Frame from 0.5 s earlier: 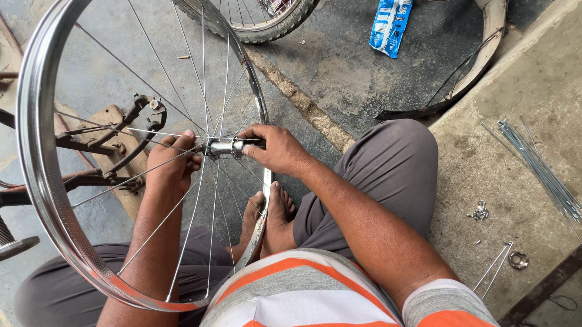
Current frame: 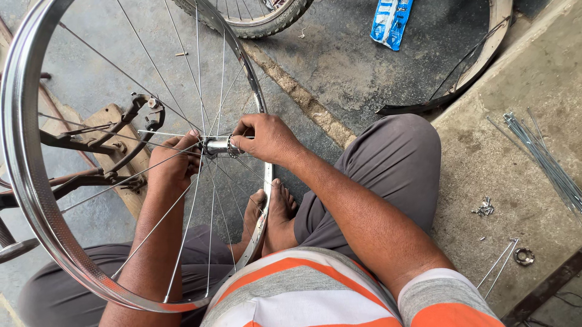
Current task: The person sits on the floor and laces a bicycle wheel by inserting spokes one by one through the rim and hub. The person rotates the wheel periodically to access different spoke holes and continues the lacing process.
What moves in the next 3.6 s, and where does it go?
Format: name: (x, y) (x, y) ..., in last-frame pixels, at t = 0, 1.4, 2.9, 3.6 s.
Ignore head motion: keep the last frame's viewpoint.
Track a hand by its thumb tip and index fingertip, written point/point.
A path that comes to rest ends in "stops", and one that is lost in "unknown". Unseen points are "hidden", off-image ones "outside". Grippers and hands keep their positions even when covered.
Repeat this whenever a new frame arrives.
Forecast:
chrome bicycle wheel with hub, partly laced: (156, 145) (157, 146) (155, 148) (157, 157)
thin steel spoke: (198, 136) (166, 139) (188, 133) (282, 133)
left hand: (193, 132)/(197, 141) (156, 134)/(164, 138) (197, 130)/(201, 139) (8, 152)/(73, 126)
right hand: (236, 141)/(240, 138) (243, 135)/(242, 136) (232, 143)/(244, 138) (347, 133)/(347, 127)

